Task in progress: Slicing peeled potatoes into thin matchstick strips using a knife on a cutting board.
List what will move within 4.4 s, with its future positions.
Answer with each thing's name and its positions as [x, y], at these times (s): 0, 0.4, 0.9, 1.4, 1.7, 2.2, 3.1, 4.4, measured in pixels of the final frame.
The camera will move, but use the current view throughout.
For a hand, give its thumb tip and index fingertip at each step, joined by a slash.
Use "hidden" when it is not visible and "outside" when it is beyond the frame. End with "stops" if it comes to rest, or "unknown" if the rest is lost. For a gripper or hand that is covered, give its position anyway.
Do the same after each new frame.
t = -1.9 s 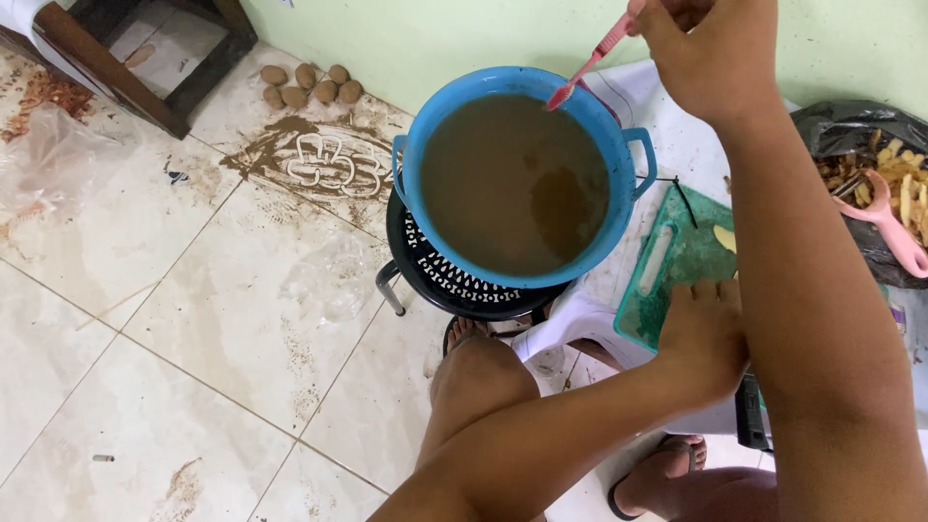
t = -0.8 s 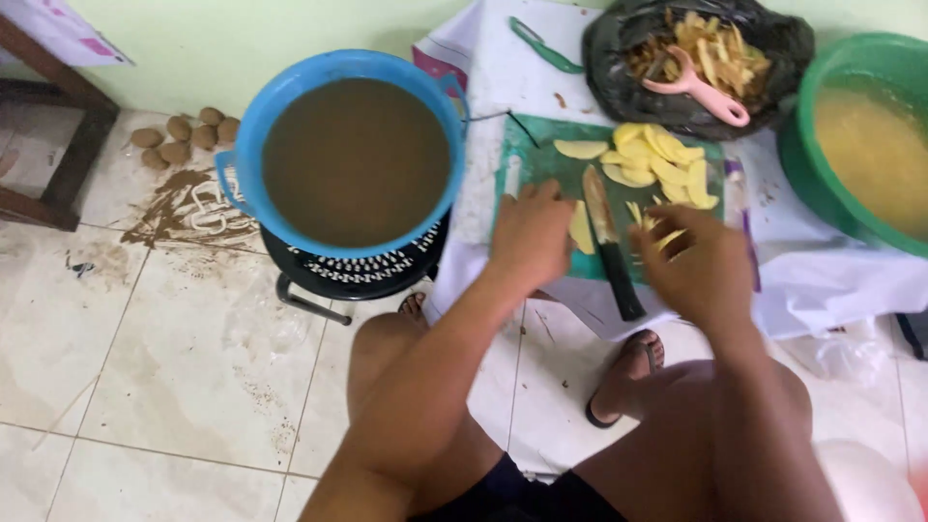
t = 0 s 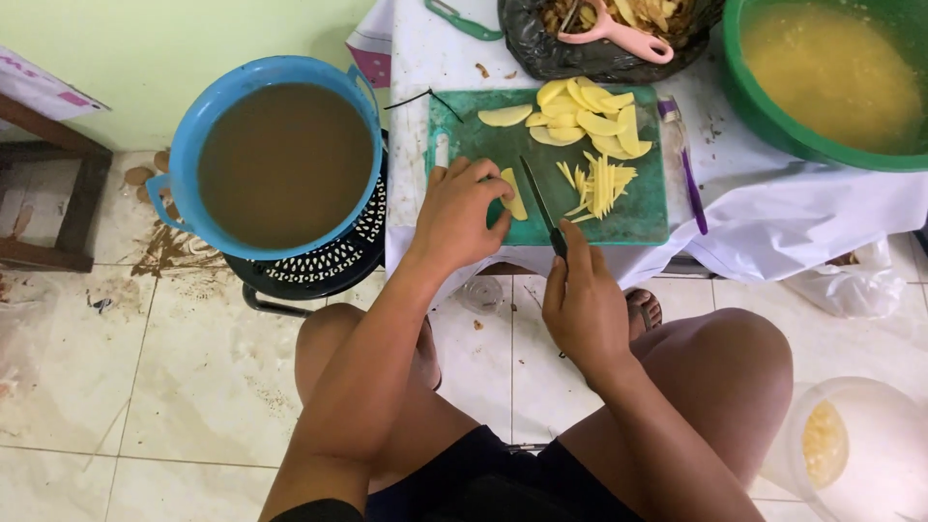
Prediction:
black-handled knife: [548, 218] [530, 219] stops
right hand: [561, 266]/[565, 224] [539, 279]/[537, 232] [534, 283]/[534, 233] [534, 287]/[533, 233] [528, 282]/[533, 228] [525, 276]/[526, 224] [523, 286]/[526, 233] [528, 274]/[528, 223]

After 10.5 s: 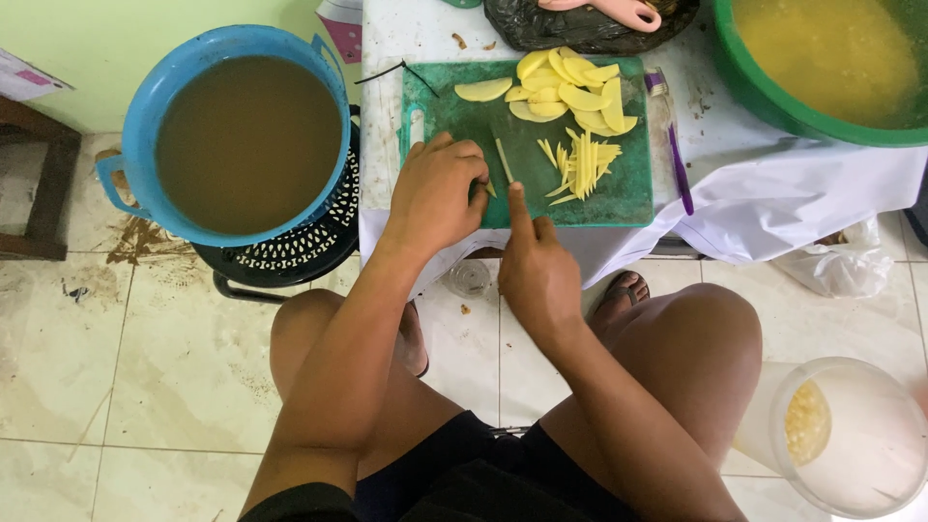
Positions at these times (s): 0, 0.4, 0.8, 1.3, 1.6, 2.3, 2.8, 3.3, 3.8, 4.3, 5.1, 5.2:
black-handled knife: [512, 178] [511, 190] [500, 200] [493, 186] [510, 180] [495, 201] [492, 188] [506, 192] [495, 197] [490, 187] [499, 192] [522, 187]
bunch of thin potato strips: hidden hidden hidden hidden hidden hidden hidden hidden hidden hidden [490, 175] [511, 166]
left hand: [479, 188]/[479, 190] [480, 187]/[479, 190] [480, 189]/[481, 187] [478, 189]/[480, 191] [477, 187]/[481, 190] [479, 192]/[478, 191] [480, 194]/[479, 192] [477, 190]/[476, 194] [479, 191]/[476, 190] [477, 190]/[475, 193] [435, 162]/[446, 160] [443, 167]/[456, 162]
right hand: [521, 242]/[515, 187] [521, 249]/[514, 197] [512, 256]/[503, 205] [508, 249]/[498, 192] [524, 240]/[517, 189] [509, 258]/[500, 208] [502, 245]/[495, 197] [515, 244]/[508, 204] [510, 249]/[499, 209] [505, 241]/[494, 196] [523, 242]/[505, 208] [541, 235]/[526, 200]

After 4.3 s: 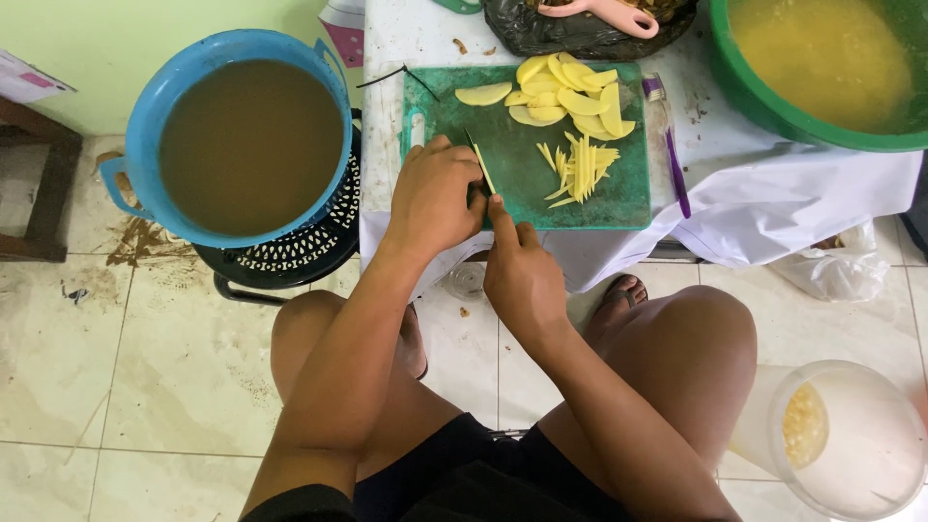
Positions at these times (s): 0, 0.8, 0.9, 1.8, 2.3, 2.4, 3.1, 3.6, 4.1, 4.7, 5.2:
black-handled knife: [490, 190] [499, 195] [522, 190] [561, 181] [552, 186] [551, 186] [530, 204] [645, 157] [642, 165] [632, 170] [628, 173]
potato slice: [483, 94] [483, 94] [483, 94] [483, 94] [483, 94] [483, 94] [483, 94] [483, 94] [487, 86] [488, 71] [490, 59]
bunch of thin potato strips: hidden [491, 178] [512, 170] [558, 163] [567, 168] [568, 168] stops
left hand: [477, 193]/[475, 196] [436, 165]/[447, 163] [444, 170]/[457, 165] [524, 198]/[543, 169] [533, 197]/[551, 177] [533, 195]/[553, 175] [496, 166]/[537, 123] [456, 141]/[458, 117] [469, 105]/[472, 93] [475, 87]/[473, 75] [479, 77]/[481, 52]
right hand: [504, 243]/[494, 199] [522, 245]/[505, 211] [541, 238]/[526, 203] [573, 229]/[561, 198] [568, 231]/[553, 203] [566, 232]/[553, 202] [543, 241]/[536, 199] [667, 213]/[670, 169] [666, 220]/[667, 177] [663, 229]/[661, 183] [657, 226]/[655, 183]

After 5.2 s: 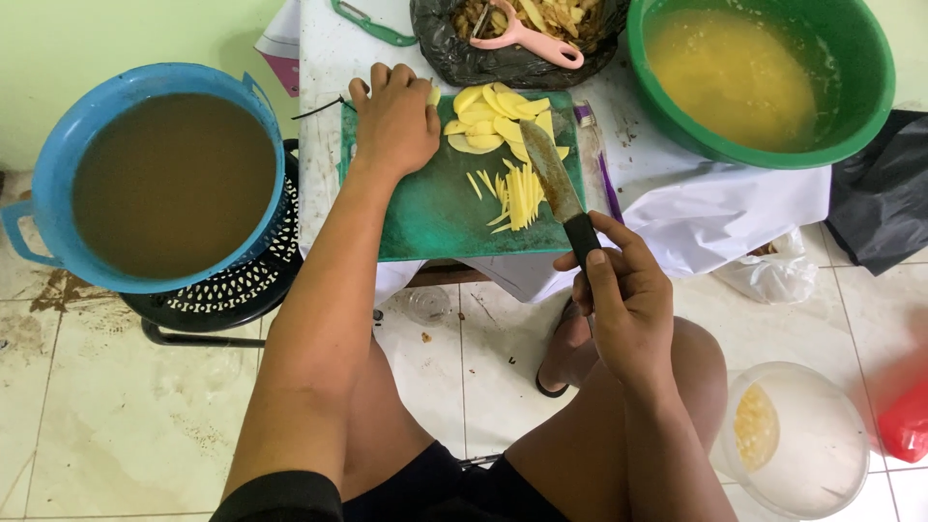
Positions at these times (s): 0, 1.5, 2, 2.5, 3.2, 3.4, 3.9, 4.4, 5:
black-handled knife: [567, 207] [463, 243] [464, 237] [457, 236] [454, 235] [451, 227] [452, 221] [458, 234] [451, 230]
potato slice: [434, 96] [432, 198] [432, 215] [442, 219] stops
left hand: [426, 112]/[426, 88] [415, 196]/[420, 194] [415, 227]/[417, 216] [431, 225]/[437, 217] stops
right hand: [597, 258]/[593, 216] [475, 286]/[469, 239] [479, 289]/[473, 242] [475, 291]/[466, 243] [475, 294]/[463, 242] [471, 284]/[461, 232] [472, 282]/[461, 229] [472, 290]/[462, 243] [470, 287]/[455, 235]

